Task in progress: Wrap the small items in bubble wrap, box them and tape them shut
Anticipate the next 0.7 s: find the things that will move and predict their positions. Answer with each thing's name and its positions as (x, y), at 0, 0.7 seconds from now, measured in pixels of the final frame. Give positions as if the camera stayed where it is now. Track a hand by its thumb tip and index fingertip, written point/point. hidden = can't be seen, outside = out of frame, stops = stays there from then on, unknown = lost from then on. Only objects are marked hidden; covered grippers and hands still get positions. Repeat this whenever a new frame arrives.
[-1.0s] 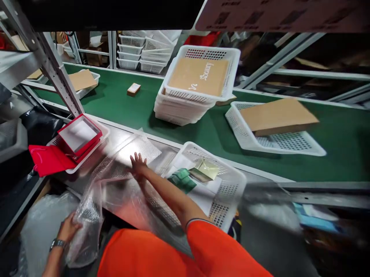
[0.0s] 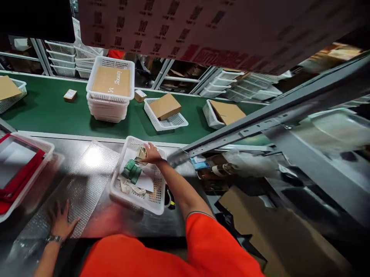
clear bubble wrap sheet: (78, 192) (75, 200)
shiny gold packet: (142, 155) (95, 165)
right hand: (141, 162)/(144, 145) (98, 169)/(100, 153)

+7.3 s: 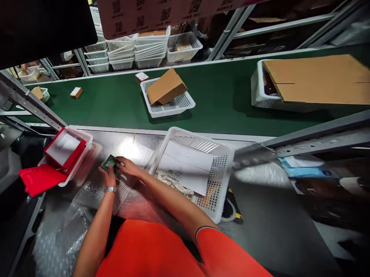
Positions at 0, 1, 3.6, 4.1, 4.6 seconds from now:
right hand: (117, 165)/(112, 159) (119, 164)/(113, 159) (120, 164)/(118, 164) (120, 167)/(119, 169) (114, 169)/(111, 158)

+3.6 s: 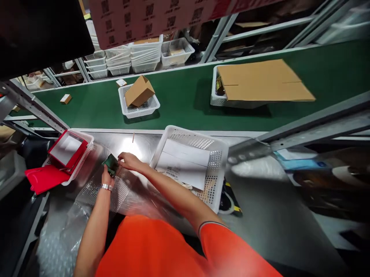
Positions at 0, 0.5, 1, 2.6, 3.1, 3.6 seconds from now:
bunch of small green boxes: (112, 163) (111, 165) (112, 166) (122, 165) stops
right hand: (120, 163)/(118, 162) (121, 165)/(120, 167) (115, 168)/(112, 158) unknown

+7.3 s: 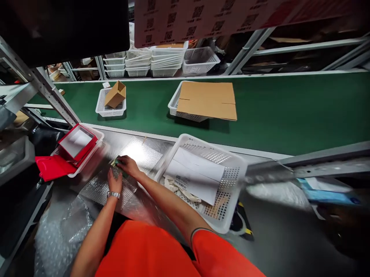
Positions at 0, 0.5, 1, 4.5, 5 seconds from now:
clear bubble wrap sheet: (119, 181) (126, 174) (136, 170) (116, 179) (116, 179)
bunch of small green boxes: (117, 165) (128, 168) (128, 169) (122, 165) (121, 162)
left hand: (120, 173)/(114, 167) (126, 170)/(120, 161) (123, 170)/(118, 161) (121, 172)/(124, 176) (120, 171)/(121, 172)
right hand: (118, 165)/(116, 161) (145, 153)/(147, 148) (148, 151)/(148, 150) (125, 170)/(126, 165) (121, 160)/(123, 159)

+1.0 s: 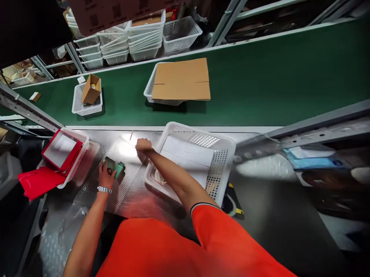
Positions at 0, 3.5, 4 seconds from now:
clear bubble wrap sheet: (117, 177) (107, 182) (107, 182)
bunch of small green boxes: (119, 168) (111, 166) (110, 163)
left hand: (114, 171)/(108, 162) (112, 174)/(115, 177) (110, 172)/(112, 174)
right hand: (136, 146)/(136, 145) (115, 171)/(115, 165) (110, 162)/(112, 160)

